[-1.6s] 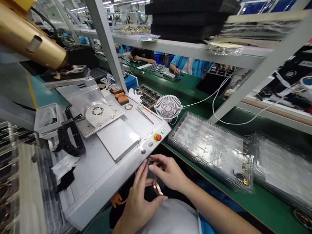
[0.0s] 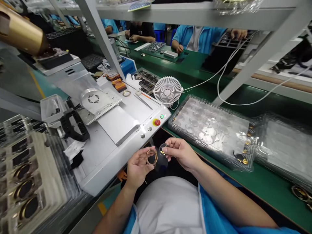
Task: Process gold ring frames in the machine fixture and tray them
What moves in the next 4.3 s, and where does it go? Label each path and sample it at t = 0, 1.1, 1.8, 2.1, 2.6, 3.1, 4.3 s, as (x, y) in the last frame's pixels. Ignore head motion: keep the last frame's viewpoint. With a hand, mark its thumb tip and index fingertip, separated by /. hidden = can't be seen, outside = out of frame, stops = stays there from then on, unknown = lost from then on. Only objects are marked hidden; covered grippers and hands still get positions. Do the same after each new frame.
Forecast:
gold ring frame: (152, 157) (151, 159) (149, 161) (149, 166) (142, 163) (137, 165) (141, 157)
black round insert with gold rim: (164, 150) (153, 157) (150, 159) (149, 165) (142, 162) (136, 165) (141, 157)
left hand: (154, 166)/(149, 149) (156, 168)/(145, 151) (153, 168)/(144, 156) (153, 173)/(145, 160) (143, 169)/(138, 158) (143, 170)/(129, 156) (147, 162)/(134, 150)
right hand: (161, 150)/(165, 149) (150, 160)/(157, 153) (146, 164)/(154, 160) (145, 166)/(154, 164) (139, 160)/(149, 160) (132, 122)/(142, 124) (143, 158)/(149, 157)

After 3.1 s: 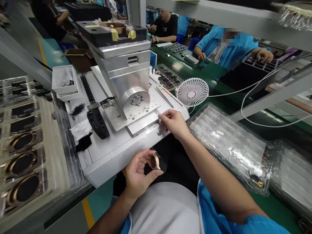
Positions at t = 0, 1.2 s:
gold ring frame: (155, 162) (161, 154)
black round insert with gold rim: (154, 162) (161, 154)
left hand: (160, 170)/(149, 150) (164, 161)/(157, 145)
right hand: (156, 114)/(162, 119) (163, 156)/(168, 157)

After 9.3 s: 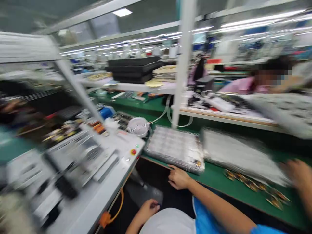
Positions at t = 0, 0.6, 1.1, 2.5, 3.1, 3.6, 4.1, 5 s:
gold ring frame: hidden (74, 133) (74, 133) (107, 143) (146, 163) (141, 163) (143, 180) (147, 186)
gold ring frame: hidden hidden outside (62, 133) (66, 133) (67, 128) (67, 128) hidden
black round insert with gold rim: (198, 163) (198, 163) (198, 163) (198, 163) (198, 163) (198, 163) (198, 163) (190, 157)
left hand: (165, 208)/(165, 206) outside outside (61, 136)/(60, 142) (82, 148)/(69, 134) (103, 195)/(104, 181) (142, 180)/(141, 173) (148, 184)/(147, 176)
right hand: (169, 183)/(172, 183) (164, 190)/(169, 188) (147, 196)/(154, 195) (101, 148)/(103, 142) (143, 164)/(143, 155) (139, 163)/(137, 149) (144, 191)/(140, 170) (183, 158)/(183, 159)

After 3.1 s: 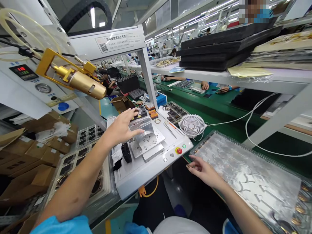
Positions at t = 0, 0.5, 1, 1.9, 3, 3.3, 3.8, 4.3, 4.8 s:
gold ring frame: (190, 166) (184, 162) (184, 183) (188, 195) (180, 194) (171, 191) (159, 189) (166, 185) (179, 189)
black round insert with gold rim: (286, 227) (286, 227) (286, 227) (276, 209) (184, 169) (175, 171) (163, 168) (161, 160) (180, 167)
left hand: (145, 130)/(138, 113) (152, 179)/(155, 167) (186, 187)/(185, 176) (193, 198)/(191, 185) (177, 206)/(177, 167) (164, 191)/(172, 172) (156, 195)/(158, 170) (171, 192)/(161, 165) (185, 203)/(177, 172)
right hand: (188, 167)/(188, 156) (183, 163)/(183, 146) (185, 199)/(184, 172) (262, 203)/(259, 204) (186, 169)/(184, 168) (179, 176)/(179, 177) (163, 145)/(165, 146) (165, 155)/(168, 157) (182, 165)/(181, 164)

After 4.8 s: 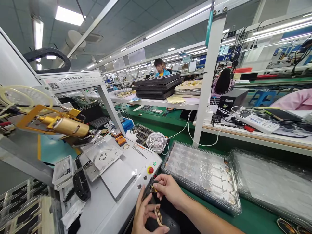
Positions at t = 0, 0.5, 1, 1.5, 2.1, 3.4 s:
gold ring frame: (158, 216) (159, 217) (158, 219) (149, 205) (135, 200) (136, 191)
black round insert with gold rim: (154, 189) (155, 190) (153, 191) (148, 173) (146, 171) (134, 188)
left hand: (164, 228)/(152, 195) (166, 232)/(154, 198) outside/(152, 198) (151, 210)/(142, 188) (138, 205)/(132, 189) (141, 204)/(132, 182)
right hand: (151, 184)/(154, 185) (151, 187)/(155, 188) (149, 191)/(153, 190) (143, 167)/(149, 169) (143, 162)/(148, 163) (134, 192)/(142, 181)

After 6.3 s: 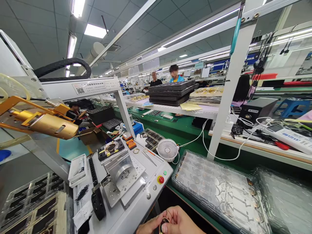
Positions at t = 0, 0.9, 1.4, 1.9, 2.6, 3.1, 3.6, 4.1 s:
gold ring frame: (164, 227) (162, 226) (162, 227) (161, 228) (161, 228) (161, 227) (137, 222) (134, 211)
black round insert with gold rim: (165, 226) (163, 224) (163, 225) (162, 227) (162, 226) (162, 225) (136, 221) (134, 211)
right hand: (163, 231)/(167, 224) (160, 223)/(165, 222) (159, 224)/(166, 222) (157, 225)/(164, 223) (157, 226)/(163, 226) (157, 223)/(163, 223) (146, 191)/(153, 196) (144, 180)/(149, 182)

